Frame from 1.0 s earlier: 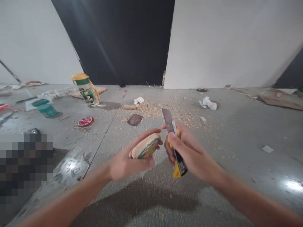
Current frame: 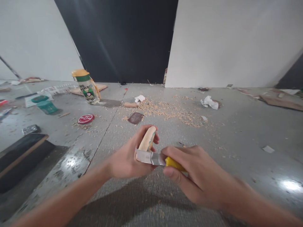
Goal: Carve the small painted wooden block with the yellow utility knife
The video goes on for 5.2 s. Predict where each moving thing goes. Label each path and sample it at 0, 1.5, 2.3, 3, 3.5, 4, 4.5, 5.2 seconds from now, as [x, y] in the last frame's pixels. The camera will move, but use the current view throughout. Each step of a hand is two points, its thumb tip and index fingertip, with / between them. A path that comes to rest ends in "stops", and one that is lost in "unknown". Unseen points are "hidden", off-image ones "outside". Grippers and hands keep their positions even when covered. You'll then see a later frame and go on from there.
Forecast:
small painted wooden block: [147, 142] [149, 143] [145, 140] [146, 139] [145, 138] [150, 133] [154, 128] [153, 129]
yellow utility knife: [170, 163] [167, 160] [169, 158] [169, 156] [179, 138] [179, 143] [175, 145] [174, 147]
left hand: [157, 170]/[158, 138] [156, 170]/[161, 140] [152, 160]/[154, 133] [151, 156]/[154, 131] [151, 151]/[149, 123] unknown
right hand: [163, 169]/[163, 168] [161, 165]/[167, 164] [163, 163]/[169, 166] [163, 160]/[169, 160] [175, 141]/[178, 144] [171, 146]/[179, 147] [167, 148]/[174, 147] [167, 150]/[173, 150]

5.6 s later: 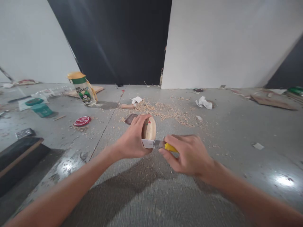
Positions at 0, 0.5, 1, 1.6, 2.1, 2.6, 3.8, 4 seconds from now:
small painted wooden block: [150, 131] [146, 128] [142, 130] [148, 134] [145, 137] [148, 137] stops
yellow utility knife: [168, 146] [171, 141] [180, 133] [169, 150] [185, 130] [170, 151] [171, 149] [181, 134]
left hand: [152, 146]/[155, 120] [149, 141]/[152, 118] [146, 142]/[148, 116] [149, 149]/[154, 122] [150, 151]/[154, 122] [149, 150]/[155, 123] [146, 150]/[155, 126] [146, 150]/[154, 125]
right hand: [161, 150]/[167, 150] [164, 144]/[171, 145] [174, 133]/[179, 137] [161, 153]/[169, 154] [175, 132]/[180, 134] [162, 155]/[169, 155] [165, 150]/[171, 150] [172, 137]/[177, 140]

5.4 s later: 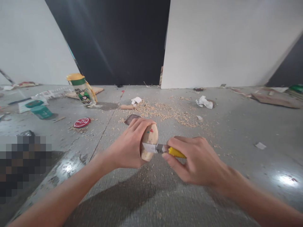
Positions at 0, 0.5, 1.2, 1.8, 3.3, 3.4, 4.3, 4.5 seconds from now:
yellow utility knife: [172, 151] [173, 150] [173, 152] [186, 135] [176, 150] [177, 145] [184, 134] [179, 144]
left hand: [147, 152]/[157, 127] [148, 151]/[157, 128] [155, 154]/[157, 125] [156, 157]/[159, 128] [149, 153]/[159, 128] stops
right hand: [165, 155]/[171, 156] [165, 153]/[173, 153] [166, 155]/[173, 157] [178, 136]/[182, 139] [168, 153]/[174, 153] [173, 144]/[178, 145] [176, 138]/[181, 140] [173, 145]/[179, 147]

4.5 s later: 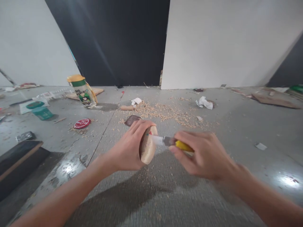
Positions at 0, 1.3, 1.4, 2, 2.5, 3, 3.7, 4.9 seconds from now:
yellow utility knife: [178, 144] [173, 154] [180, 142] [172, 156] [185, 137] [173, 155] [175, 152] [185, 135]
left hand: [147, 154]/[157, 128] [153, 157]/[159, 129] [154, 159]/[159, 130] [161, 163]/[160, 126] [164, 174]/[162, 128] [165, 176]/[162, 128] [160, 166]/[160, 129] [151, 157]/[159, 128]
right hand: [172, 146]/[179, 148] [166, 157]/[173, 157] [174, 142]/[179, 144] [163, 161]/[172, 161] [176, 139]/[180, 140] [166, 156]/[174, 156] [167, 156]/[175, 156] [180, 137]/[184, 138]

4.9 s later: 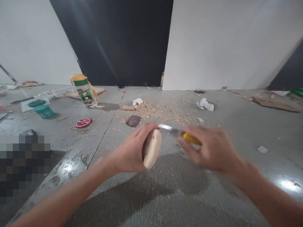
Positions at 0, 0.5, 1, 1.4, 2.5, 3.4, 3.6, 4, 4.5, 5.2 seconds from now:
small painted wooden block: [152, 149] [155, 148] [152, 146] [145, 142] [145, 144] [144, 144] [144, 146] [144, 147] [145, 149] [145, 150]
yellow utility knife: [187, 136] [186, 143] [169, 142] [170, 146] [161, 150] [156, 153] [161, 150] [162, 150] [155, 157] [156, 156]
left hand: [153, 157]/[161, 128] [154, 158]/[162, 130] [154, 156]/[155, 139] [149, 146]/[148, 135] [143, 145]/[149, 139] [142, 146]/[148, 138] [142, 147]/[148, 138] [148, 139]/[147, 142] [150, 144]/[148, 144] [150, 145]/[148, 145]
right hand: [182, 139]/[186, 139] [169, 147]/[178, 150] [160, 147]/[163, 148] [165, 151]/[176, 156] [161, 150]/[165, 152] [154, 155]/[158, 154] [160, 151]/[163, 152] [161, 151]/[165, 152] [155, 158]/[158, 156] [156, 158]/[158, 154]

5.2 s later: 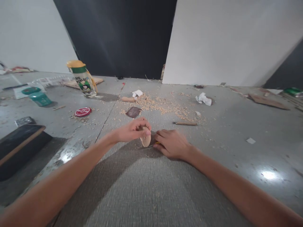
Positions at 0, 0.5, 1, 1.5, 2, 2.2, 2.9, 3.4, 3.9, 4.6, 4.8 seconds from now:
small painted wooden block: [145, 137] [146, 137] [146, 137] [143, 128] [145, 139] [149, 142] [157, 144] [152, 144] [157, 140] stops
yellow utility knife: [155, 144] [160, 141] [159, 143] [170, 130] [179, 146] [181, 150] [181, 166] [192, 140] [180, 152] [184, 150] [185, 150]
left hand: [151, 132]/[149, 133] [151, 133]/[149, 134] [151, 132]/[149, 132] [149, 130]/[149, 120] [153, 122]/[156, 131] [154, 120]/[159, 132] [159, 121]/[164, 133] [154, 119]/[161, 130] [162, 121]/[164, 132] [163, 126]/[162, 130] [162, 125]/[163, 127]
right hand: [155, 145]/[157, 142] [158, 142]/[161, 142] [155, 146]/[158, 143] [168, 132]/[164, 132] [171, 140]/[174, 149] [172, 146]/[174, 155] [169, 174]/[172, 174] [178, 143]/[189, 153] [166, 155]/[177, 157] [169, 153]/[178, 153] [170, 152]/[178, 156]

